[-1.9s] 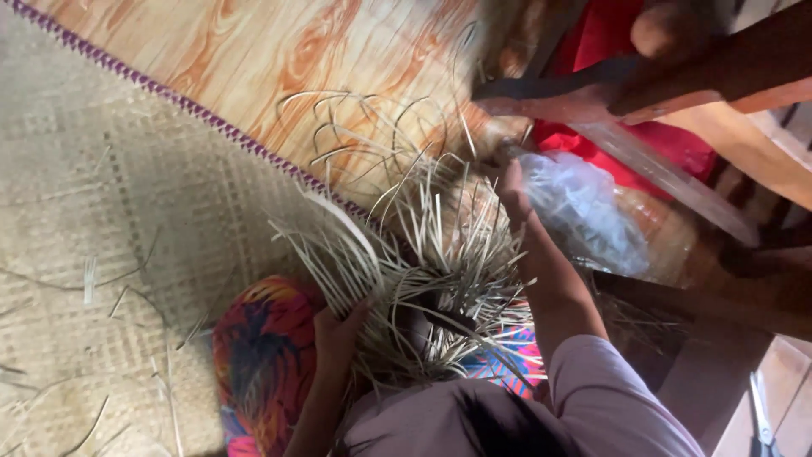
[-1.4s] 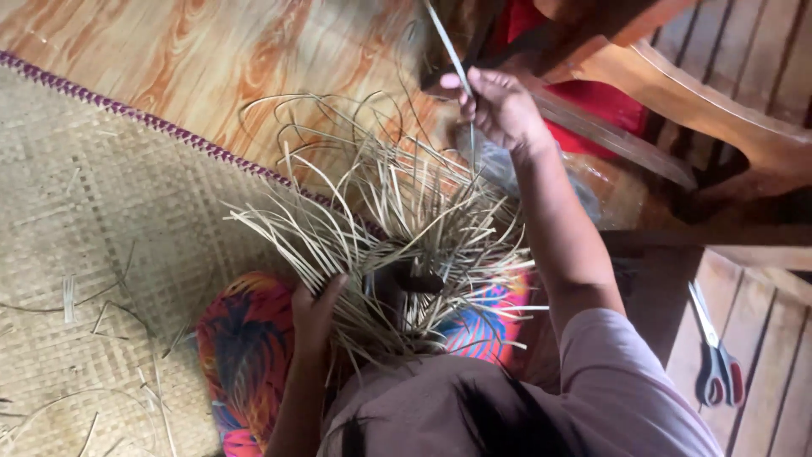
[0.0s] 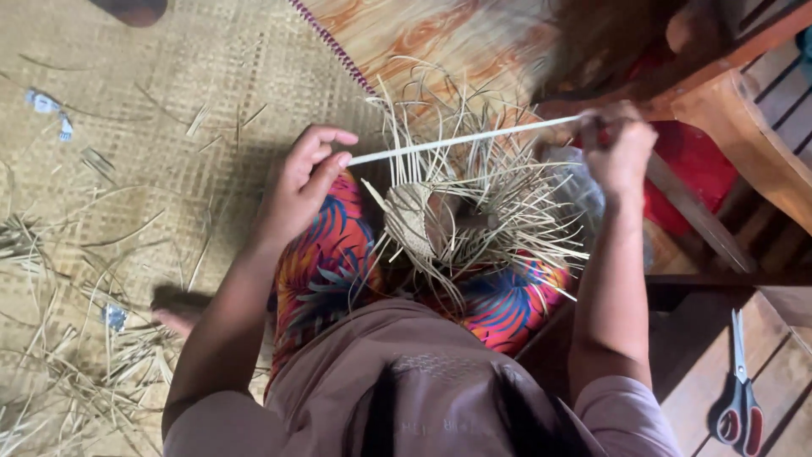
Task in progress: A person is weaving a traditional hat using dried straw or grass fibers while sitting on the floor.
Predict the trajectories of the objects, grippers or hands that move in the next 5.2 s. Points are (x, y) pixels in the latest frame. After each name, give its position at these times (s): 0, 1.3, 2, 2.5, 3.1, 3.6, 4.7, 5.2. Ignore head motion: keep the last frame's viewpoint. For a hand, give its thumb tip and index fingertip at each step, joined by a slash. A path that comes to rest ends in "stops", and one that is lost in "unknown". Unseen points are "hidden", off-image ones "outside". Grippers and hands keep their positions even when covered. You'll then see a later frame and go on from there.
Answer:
partly woven straw hat: (447, 216) (447, 216) (449, 227) (444, 221) (432, 233) (420, 235) stops
single straw strip: (467, 138) (404, 175) (421, 195) (420, 189) (408, 192) (401, 194) (383, 204) hidden
left hand: (347, 160)/(356, 141) (288, 159)/(285, 134) (407, 199)/(401, 194) (402, 197)/(399, 197) (389, 206)/(396, 196) (384, 204)/(384, 207) (360, 212)/(362, 208) (391, 195)/(385, 196)
right hand: (591, 127)/(592, 124) (441, 193)/(431, 204) (437, 194)/(432, 193) (440, 178)/(431, 176) (415, 197)/(414, 192) (413, 197)/(409, 194) (418, 200)/(413, 199) (407, 198)/(405, 197)

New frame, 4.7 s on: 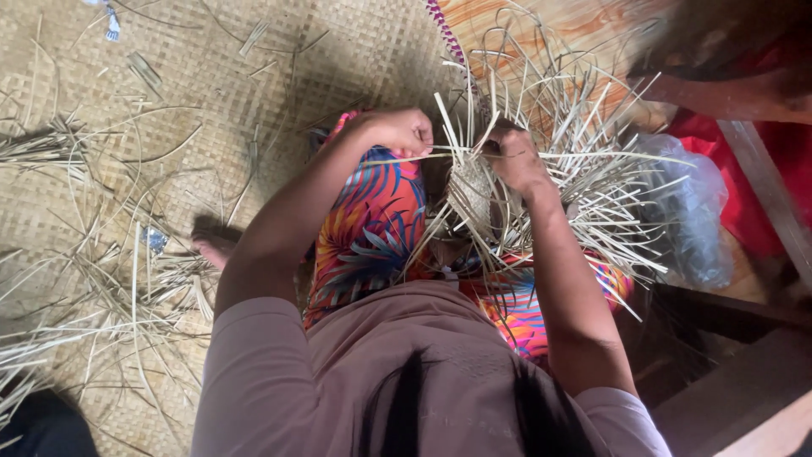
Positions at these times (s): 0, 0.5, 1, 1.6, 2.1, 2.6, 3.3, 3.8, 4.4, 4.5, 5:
partly woven straw hat: (492, 190) (492, 193) (487, 189) (488, 192) (490, 189) (491, 188) (497, 193) (506, 192) (514, 192) (507, 200) (515, 194)
left hand: (421, 156)/(422, 152) (455, 144)/(446, 144) (453, 157)/(447, 156) (429, 159)/(428, 154) (419, 160)/(419, 156) (420, 161)/(420, 156) (458, 148)/(456, 141) (451, 155)/(451, 153) (465, 166)/(457, 161) (467, 167)/(458, 165) (471, 169)/(464, 170)
right hand: (486, 154)/(481, 152) (476, 149)/(474, 147) (477, 154)/(473, 152) (480, 153)/(476, 148) (483, 161)/(477, 155) (486, 154)/(477, 149) (486, 149)/(481, 146) (504, 155)/(495, 139) (499, 209)/(498, 196) (520, 200)/(520, 183) (498, 170)/(506, 164)

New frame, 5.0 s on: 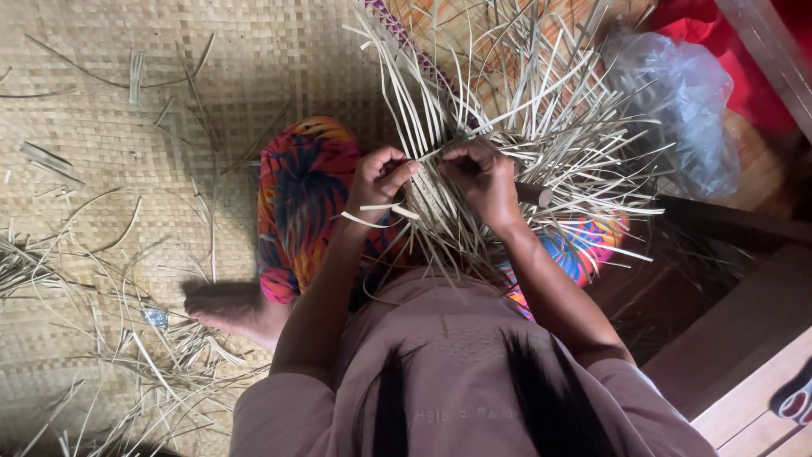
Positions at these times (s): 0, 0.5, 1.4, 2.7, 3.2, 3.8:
right hand: (440, 167)/(445, 159) (428, 166)/(431, 157) (435, 170)/(427, 170) (429, 178)/(429, 169) (429, 190)/(425, 182) (428, 163)/(433, 154)

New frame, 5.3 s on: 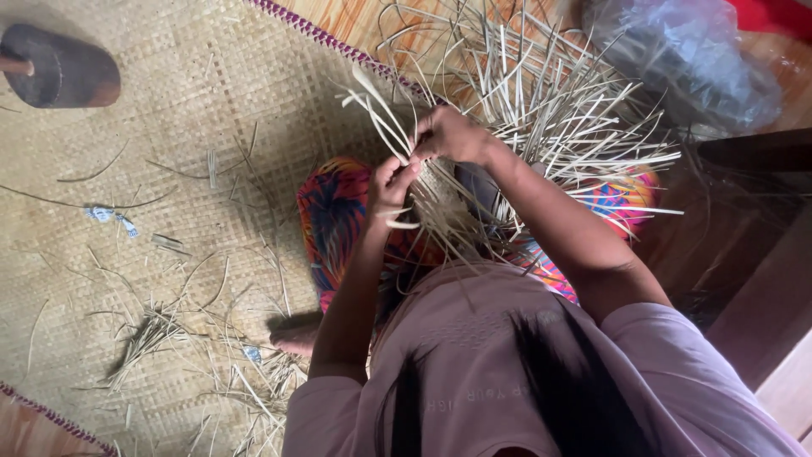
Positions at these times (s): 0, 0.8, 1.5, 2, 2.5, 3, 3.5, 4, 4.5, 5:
left hand: (417, 167)/(417, 168) (427, 167)/(423, 170) (420, 160)/(418, 167) (417, 159)/(417, 164) (414, 159)/(412, 162) (409, 162)/(410, 160) (415, 157)/(415, 161) (415, 159)/(413, 168) (418, 153)/(410, 160) (393, 167)/(396, 166)
right hand: (419, 163)/(413, 157) (407, 146)/(412, 144) (418, 147)/(416, 142) (425, 141)/(424, 143) (436, 149)/(438, 150) (443, 172)/(444, 164) (437, 165)/(437, 157) (433, 177)/(432, 171) (410, 209)/(417, 183) (426, 200)/(426, 193)

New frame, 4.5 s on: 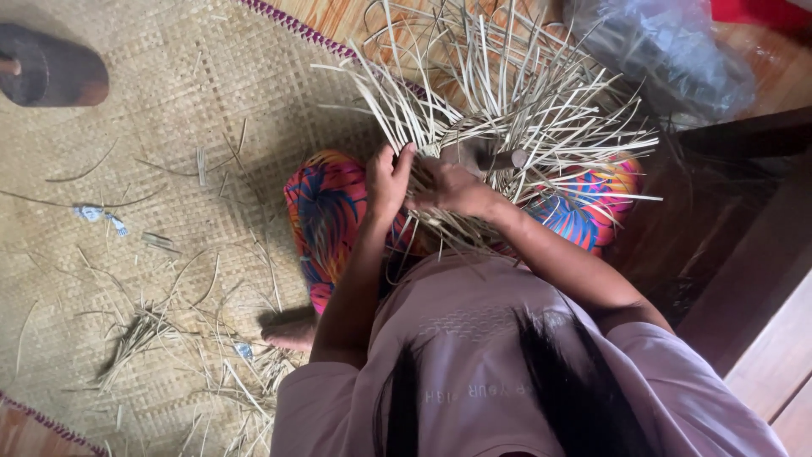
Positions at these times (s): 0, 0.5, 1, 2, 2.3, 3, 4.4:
left hand: (413, 147)/(405, 154) (388, 161)/(391, 160) (404, 146)/(391, 151) (422, 145)/(407, 158) (421, 155)/(399, 137) (428, 168)/(420, 157) (431, 161)/(410, 143)
right hand: (405, 205)/(412, 177) (422, 195)/(421, 188) (433, 201)/(429, 201) (426, 179)/(434, 135) (451, 228)/(443, 206) (470, 221)/(461, 207) (454, 194)/(440, 183)

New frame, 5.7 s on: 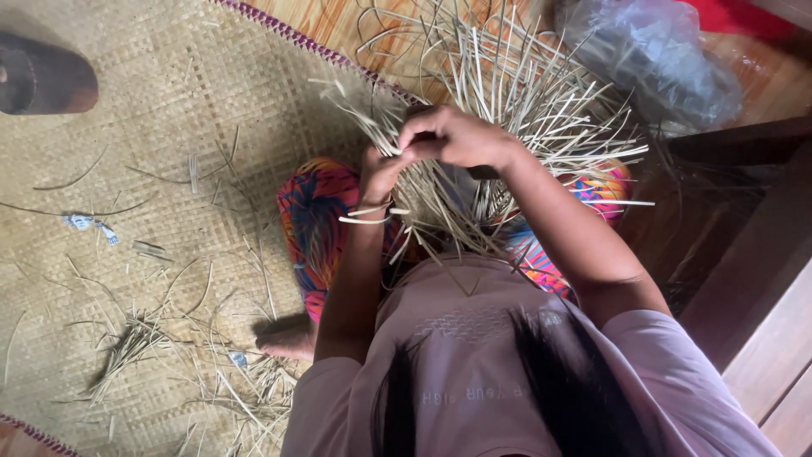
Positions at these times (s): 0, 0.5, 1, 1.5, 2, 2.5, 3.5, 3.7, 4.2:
partly woven straw hat: (457, 175) (459, 173) (459, 175) (453, 181) (451, 170) (448, 160) (453, 178) (449, 141) (454, 87)
wooden hat mold with handle: (467, 178) (467, 178) (467, 178) (467, 178) (467, 178) (450, 148) (446, 138) (440, 96) (422, 22)
left hand: (427, 158)/(410, 142) (411, 151)/(403, 147) (387, 171)/(387, 168) (398, 165)/(391, 175) (388, 162)/(386, 172) (388, 159)/(390, 164) (401, 162)/(399, 163) (398, 119)/(400, 127) (405, 92)/(403, 95)
right hand: (403, 157)/(402, 157) (352, 223)/(340, 210) (343, 221)/(339, 221) (419, 150)/(402, 142) (506, 152)/(519, 148) (526, 104)/(502, 132) (500, 147)/(482, 166) (503, 101)/(485, 122) (482, 53)/(479, 40)

